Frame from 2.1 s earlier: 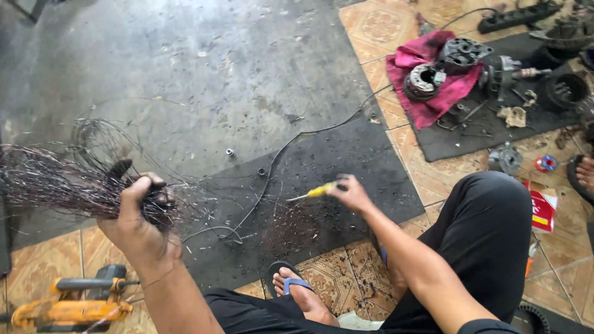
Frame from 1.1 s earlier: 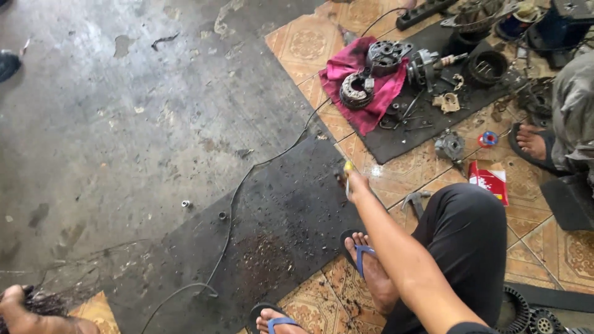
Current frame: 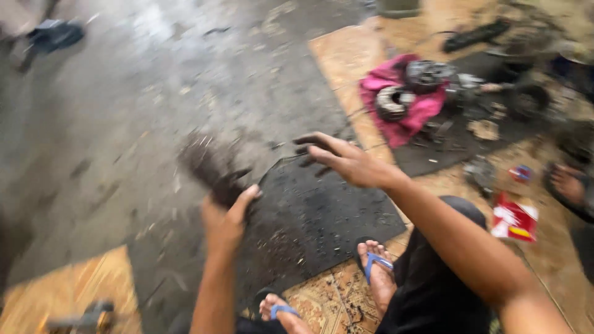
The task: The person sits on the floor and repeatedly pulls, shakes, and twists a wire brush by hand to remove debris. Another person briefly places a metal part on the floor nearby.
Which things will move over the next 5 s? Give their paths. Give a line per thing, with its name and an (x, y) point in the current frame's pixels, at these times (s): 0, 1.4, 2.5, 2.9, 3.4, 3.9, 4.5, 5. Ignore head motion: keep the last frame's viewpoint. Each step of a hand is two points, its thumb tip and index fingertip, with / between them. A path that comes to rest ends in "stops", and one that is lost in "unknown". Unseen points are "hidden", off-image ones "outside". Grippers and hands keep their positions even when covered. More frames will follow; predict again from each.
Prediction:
bundle of dark copper wire: (213, 173) (171, 168) (65, 230) (105, 234) (201, 198) (244, 164) (256, 171) (193, 170)
left hand: (257, 187)/(247, 183) (207, 165)/(208, 177) (111, 204)/(110, 219) (140, 206)/(141, 217) (222, 182)/(226, 190) (272, 171)/(266, 170) (301, 199)/(278, 172) (231, 178)/(225, 176)
right hand: (309, 152)/(299, 146) (284, 132)/(282, 104) (261, 274)/(242, 267) (256, 266)/(234, 208) (259, 173)/(266, 156) (288, 158)/(280, 148) (287, 165)/(272, 163) (268, 175)/(257, 143)

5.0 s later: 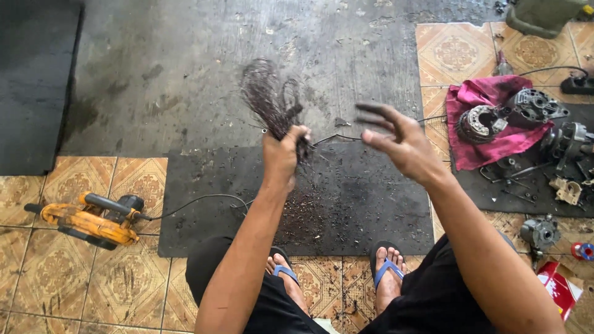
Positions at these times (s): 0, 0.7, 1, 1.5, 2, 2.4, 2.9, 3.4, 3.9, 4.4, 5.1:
bundle of dark copper wire: (276, 109) (205, 109) (173, 110) (352, 197) (336, 225) (278, 150) (355, 231) (299, 161) (275, 146) (263, 144) (286, 144)
left hand: (309, 132)/(302, 127) (235, 100)/(235, 113) (213, 127)/(207, 127) (318, 223)/(326, 187) (297, 246)/(301, 215) (263, 188)/(251, 164) (321, 239)/(329, 221) (290, 194)/(277, 152) (273, 183)/(255, 150) (259, 178)/(247, 160) (283, 184)/(286, 168)
right hand: (356, 143)/(353, 106) (311, 189)/(304, 206) (371, 166)/(370, 177) (396, 146)/(390, 148) (350, 176)/(342, 166) (333, 210)/(334, 211) (369, 161)/(365, 168) (320, 196)/(326, 215) (335, 190)/(341, 143) (375, 173)/(372, 169) (353, 166)/(350, 173)

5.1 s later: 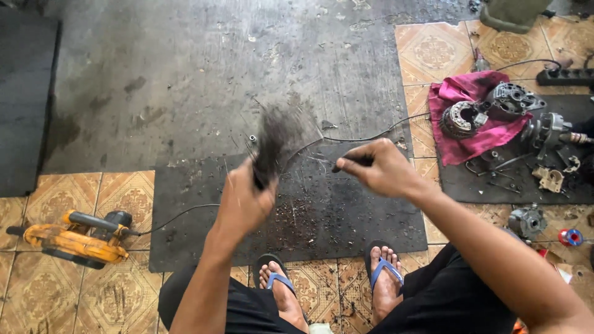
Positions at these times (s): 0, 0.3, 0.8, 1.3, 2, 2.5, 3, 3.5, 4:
bundle of dark copper wire: (274, 148) (302, 172) (304, 194) (336, 230) (279, 137) (299, 141) (351, 218) (320, 173) (258, 138)
left hand: (274, 189)/(276, 173) (285, 204)/(273, 182) (293, 221)/(280, 212) (304, 245)/(310, 237) (288, 169)/(284, 162) (291, 176)/(293, 164) (322, 236)/(325, 224) (308, 206)/(307, 204) (279, 165)/(266, 163)
right hand: (343, 167)/(341, 174) (338, 182)/(344, 184) (362, 191)/(361, 182) (342, 169)/(347, 171) (319, 176)/(319, 176) (351, 158)/(346, 165) (361, 174)/(359, 177) (341, 184)/(342, 184) (326, 169)/(318, 167)

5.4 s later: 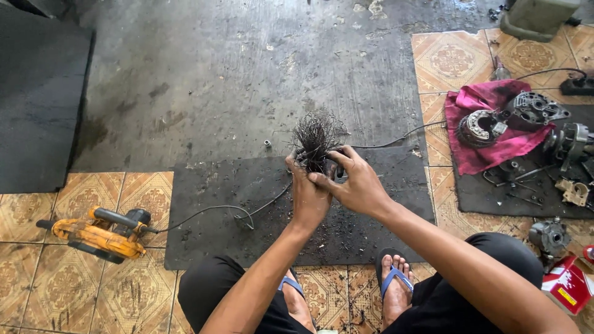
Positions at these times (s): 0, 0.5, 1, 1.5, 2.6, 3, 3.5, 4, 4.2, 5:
bundle of dark copper wire: (315, 148) (327, 146) (308, 144) (299, 146) (323, 148) (300, 168) (259, 158) (230, 159) (225, 159) (326, 163)
left hand: (331, 171)/(303, 153) (329, 180)/(306, 143) (330, 172)/(305, 153) (317, 180)/(302, 156) (289, 148)/(281, 131) (292, 148)/(294, 136) (237, 131)/(259, 132) (205, 137)/(216, 138) (199, 139)/(210, 143) (341, 183)/(301, 144)
right hand: (316, 178)/(325, 159) (329, 172)/(337, 161) (333, 178)/(327, 149) (326, 178)/(329, 171) (341, 176)/(342, 154) (327, 196)/(326, 162) (333, 179)/(328, 172) (329, 182)/(321, 188) (331, 183)/(318, 173) (351, 167)/(342, 168)

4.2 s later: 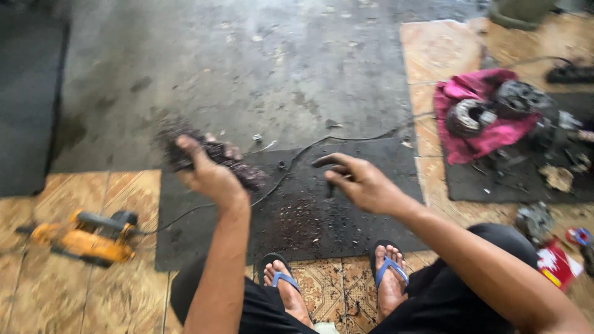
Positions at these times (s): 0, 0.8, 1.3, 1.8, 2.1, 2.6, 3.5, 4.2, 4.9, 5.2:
bundle of dark copper wire: (212, 156) (318, 156) (321, 150) (294, 153) (281, 143) (283, 151) (267, 156) (311, 139) (312, 139) (317, 137)
left hand: (182, 137)/(195, 140) (334, 177)/(291, 138) (330, 175)/(294, 133) (319, 170)/(311, 162) (304, 156)/(294, 145) (304, 158)/(287, 143) (275, 186)/(284, 167) (327, 174)/(277, 137) (321, 173)/(270, 139) (327, 169)/(302, 147)
right hand: (324, 177)/(310, 167) (344, 160)/(335, 161) (361, 143)/(355, 145) (352, 157)/(348, 162) (359, 152)/(355, 155) (333, 199)/(329, 198) (329, 187)/(317, 169) (357, 179)/(342, 169) stops

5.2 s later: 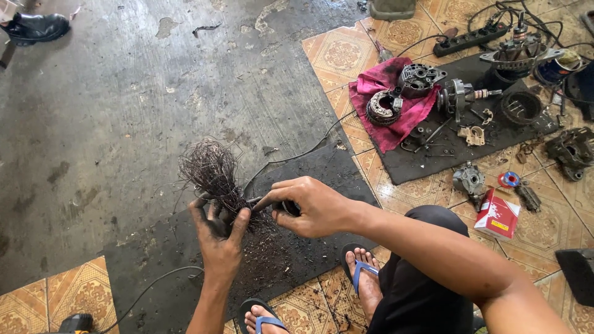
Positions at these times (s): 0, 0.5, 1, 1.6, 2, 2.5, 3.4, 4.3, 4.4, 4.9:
bundle of dark copper wire: (223, 186) (223, 185) (214, 181) (205, 182) (179, 198) (187, 203) (203, 199) (230, 185) (233, 180) (223, 160)
left hand: (246, 211)/(216, 197) (248, 211)/(217, 195) (237, 203)/(196, 193) (233, 195)/(196, 193) (199, 197)/(176, 199) (174, 200)/(187, 197) (194, 201)/(196, 196) (224, 178)/(225, 179) (229, 174)/(227, 178) (222, 160)/(207, 170)
right hand: (273, 213)/(255, 210) (268, 216)/(258, 208) (264, 202)/(266, 196) (254, 235)/(261, 230) (252, 233)/(227, 220) (251, 213)/(247, 210) (351, 109)/(340, 92) (424, 48)/(435, 38) (412, 50)/(421, 37) (288, 149)/(275, 146)

